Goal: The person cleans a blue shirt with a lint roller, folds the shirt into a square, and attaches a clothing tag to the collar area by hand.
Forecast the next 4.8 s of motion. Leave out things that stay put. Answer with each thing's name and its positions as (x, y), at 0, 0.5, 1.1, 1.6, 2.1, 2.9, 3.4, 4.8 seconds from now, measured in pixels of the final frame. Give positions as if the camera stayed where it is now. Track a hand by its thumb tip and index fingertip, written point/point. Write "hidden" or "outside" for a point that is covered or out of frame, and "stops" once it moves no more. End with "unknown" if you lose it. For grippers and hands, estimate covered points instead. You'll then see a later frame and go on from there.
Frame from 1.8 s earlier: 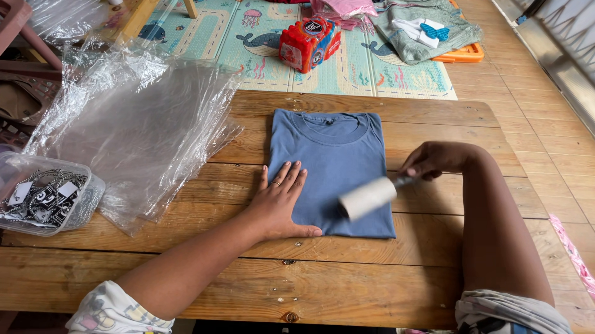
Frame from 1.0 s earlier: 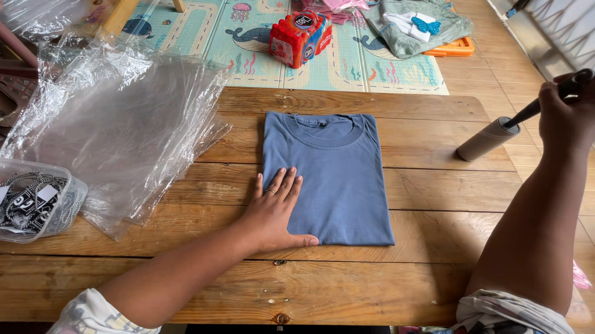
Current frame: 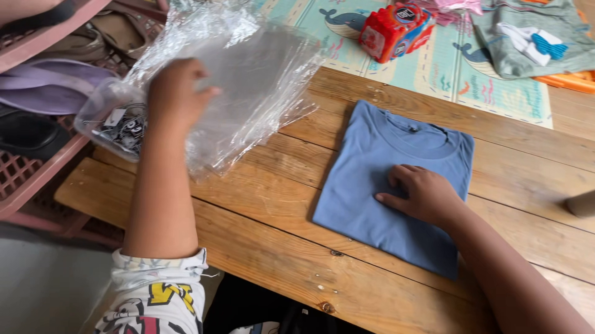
silver ball chain: hidden hidden hidden (379, 209) (395, 219) stops
black clothing tag with G logo: hidden hidden hidden hidden hidden (128, 103) (108, 76) (100, 76)
left hand: (218, 99)/(208, 81) (150, 132)/(149, 120) (195, 83)/(205, 71) (383, 237)/(382, 235) (188, 86)/(179, 77) (115, 101)/(128, 100) (97, 70)/(102, 64) (89, 73)/(92, 71)
right hand: (378, 197)/(397, 187) (378, 197)/(397, 188) (379, 190)/(386, 184) (380, 187)/(370, 173) (387, 198)/(372, 159) (385, 198)/(368, 174) stops

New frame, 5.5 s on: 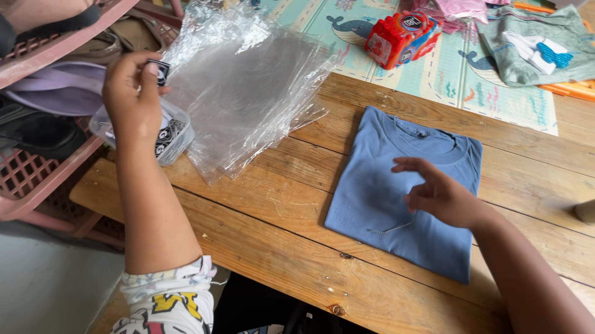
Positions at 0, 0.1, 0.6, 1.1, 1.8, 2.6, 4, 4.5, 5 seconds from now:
folded blue T-shirt: (408, 190) (408, 190) (408, 190) (402, 195) (391, 233) (399, 229) stops
silver ball chain: (410, 221) (425, 208) (454, 185) (442, 197) (413, 207) (416, 204) stops
black clothing tag with G logo: (158, 72) (205, 74) (394, 218) (391, 253) stops
left hand: (151, 66)/(161, 58) (197, 73)/(212, 66) (388, 219)/(400, 218) (398, 186)/(406, 175) (416, 177)/(420, 171) (415, 165)/(416, 163) (416, 167)/(418, 164) (417, 167)/(419, 164) (414, 163)/(414, 162)
right hand: (408, 197)/(397, 164) (424, 188)/(419, 152) (463, 162)/(466, 133) (446, 166)/(443, 161) (422, 180)/(423, 174) (429, 171)/(428, 165) (430, 173)/(428, 167) (426, 171)/(425, 166) (425, 173)/(425, 167)

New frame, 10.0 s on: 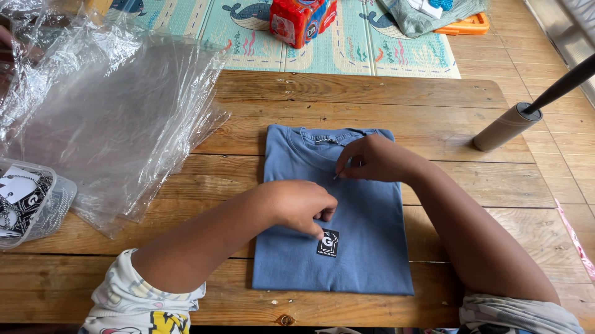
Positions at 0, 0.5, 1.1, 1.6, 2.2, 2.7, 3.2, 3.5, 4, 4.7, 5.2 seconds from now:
silver ball chain: (333, 147) (341, 159) (339, 149) (329, 153) (328, 142) (327, 137) (335, 134) (343, 135) (334, 138) stops
black clothing tag with G logo: (327, 243) (343, 178) (342, 166) (341, 168) (340, 162) (341, 156) stops
left hand: (321, 236)/(324, 220) (333, 180)/(336, 170) (334, 166)/(334, 152) (330, 164)/(324, 147) (317, 144)/(317, 139) (303, 116)/(302, 120) (330, 133)/(332, 124) (334, 136)/(336, 129) (335, 134)/(336, 131) (335, 139)/(336, 135) (332, 135)/(335, 134)
right hand: (341, 178)/(338, 173) (345, 168)/(344, 163) (344, 161)/(342, 162) (333, 162)/(332, 155) (336, 144)/(337, 141) (337, 137)/(335, 135) (339, 137)/(341, 131) (336, 138)/(343, 126) (333, 144)/(339, 137) (333, 145)/(336, 139) (336, 139)/(340, 132)

